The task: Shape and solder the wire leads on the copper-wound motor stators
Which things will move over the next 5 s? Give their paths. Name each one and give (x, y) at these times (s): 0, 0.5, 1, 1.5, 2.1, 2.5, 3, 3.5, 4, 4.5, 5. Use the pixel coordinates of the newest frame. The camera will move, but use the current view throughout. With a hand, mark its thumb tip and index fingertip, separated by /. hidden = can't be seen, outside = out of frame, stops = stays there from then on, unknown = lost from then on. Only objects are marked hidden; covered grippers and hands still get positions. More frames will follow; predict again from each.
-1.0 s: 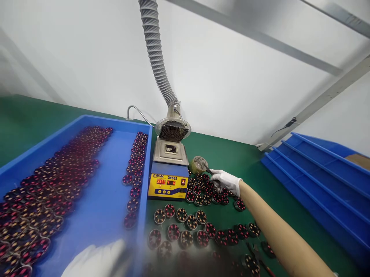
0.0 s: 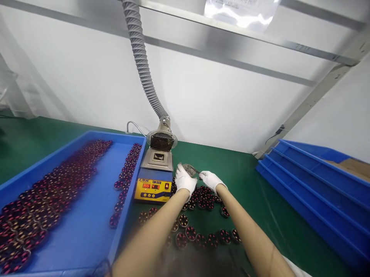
thin metal scraper: (197, 172) (195, 173) (201, 175) (209, 174) (202, 170) (196, 170) (187, 175) hidden hidden hidden (170, 177)
red-wound motor stator: hidden hidden hidden hidden hidden hidden hidden hidden (176, 196) (159, 248) (148, 256)
left hand: (194, 174)/(184, 164) (192, 171)/(185, 163) (191, 170)/(184, 164) (192, 170)/(185, 164) outside (98, 232)/(85, 252) (98, 235)/(99, 247) (95, 241)/(102, 244) (96, 242)/(102, 242) (132, 274)/(134, 232) (130, 272)/(141, 253)
right hand: (197, 176)/(198, 176) (196, 177)/(198, 178) (203, 180)/(205, 182) (215, 178)/(213, 182) (208, 173)/(208, 174) (201, 168)/(200, 169) (192, 173)/(194, 172) (169, 200)/(174, 199) (171, 192)/(177, 196) (162, 265)/(172, 228) outside/(166, 241)

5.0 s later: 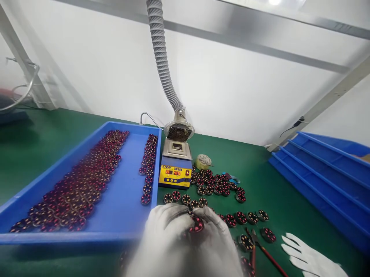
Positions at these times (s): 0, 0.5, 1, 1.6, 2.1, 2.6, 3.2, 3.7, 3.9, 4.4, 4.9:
red-wound motor stator: (196, 224) (196, 233) (196, 232) (198, 235) (192, 229) (197, 225) (198, 227) (197, 225) (197, 226) (198, 229) (199, 230)
left hand: (188, 233)/(193, 220) (191, 243)/(195, 230) (183, 230)/(193, 219) (187, 239)/(195, 231) (182, 232)/(189, 224) (193, 232)/(201, 222) (195, 220)/(198, 229) (186, 211)/(189, 216) (199, 225)/(202, 223) (198, 247)/(203, 223) (187, 231)/(190, 216)
right hand: (198, 251)/(207, 214) (203, 248)/(203, 236) (200, 236)/(194, 219) (223, 226)/(212, 235) (235, 223)/(234, 216) unknown

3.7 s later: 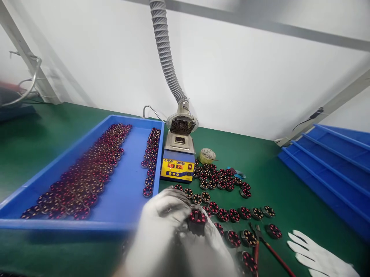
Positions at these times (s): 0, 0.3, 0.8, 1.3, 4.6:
red-wound motor stator: (197, 220) (198, 221) (197, 224) (198, 225) (200, 232)
left hand: (187, 205)/(188, 211) (200, 221)/(203, 218) (198, 242)/(204, 218) (186, 226)/(190, 211) (163, 192)/(161, 187)
right hand: (201, 223)/(195, 205) (202, 223)/(197, 208) (204, 216)/(189, 211) (207, 225)/(188, 216) (191, 236)/(208, 233)

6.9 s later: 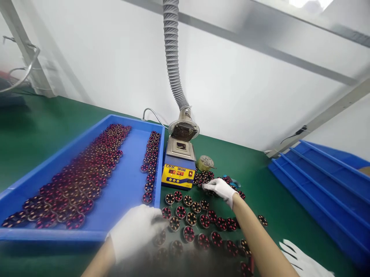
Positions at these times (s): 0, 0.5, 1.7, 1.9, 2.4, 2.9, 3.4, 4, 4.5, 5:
copper-wound motor stator: (208, 189) (212, 222) (216, 240) (217, 244) (210, 237) (214, 234) (215, 237) (215, 238) (215, 242) (215, 245)
left hand: (166, 220)/(162, 230) (207, 230)/(213, 214) (193, 216)/(198, 218) (206, 261)/(215, 231) (213, 246)/(215, 225) (217, 242)/(222, 234) (212, 255)/(215, 228) (207, 250)/(211, 228) (199, 227)/(201, 218) (202, 229)/(205, 230)
right hand: (201, 184)/(206, 190) (217, 231)/(215, 212) (229, 241)/(209, 224) (231, 241)/(218, 228) (222, 239)/(210, 220) (218, 241)/(210, 224) (223, 229)/(207, 225) (227, 228)/(205, 221) (227, 240)/(210, 230) (225, 252)/(203, 228)

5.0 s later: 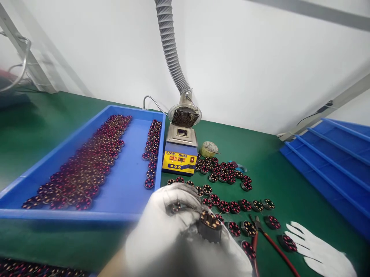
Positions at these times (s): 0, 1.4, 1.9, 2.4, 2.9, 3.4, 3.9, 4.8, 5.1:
copper-wound motor stator: (210, 225) (211, 227) (212, 226) (208, 227) (230, 226) (296, 218) (294, 217) (284, 214) (284, 214)
copper-wound motor stator: hidden hidden hidden hidden hidden hidden hidden (198, 199) (191, 217)
left hand: (196, 210)/(198, 211) (205, 209)/(200, 198) (198, 195)/(195, 186) (199, 190)/(198, 182) (173, 185)/(168, 175) unknown
right hand: (221, 232)/(201, 210) (200, 231)/(215, 228) (204, 232)/(216, 228) (202, 231)/(210, 226) (224, 231)/(242, 221) (287, 213)/(292, 214) (262, 192)/(255, 186) (189, 209)/(200, 187) (197, 226)/(195, 209)

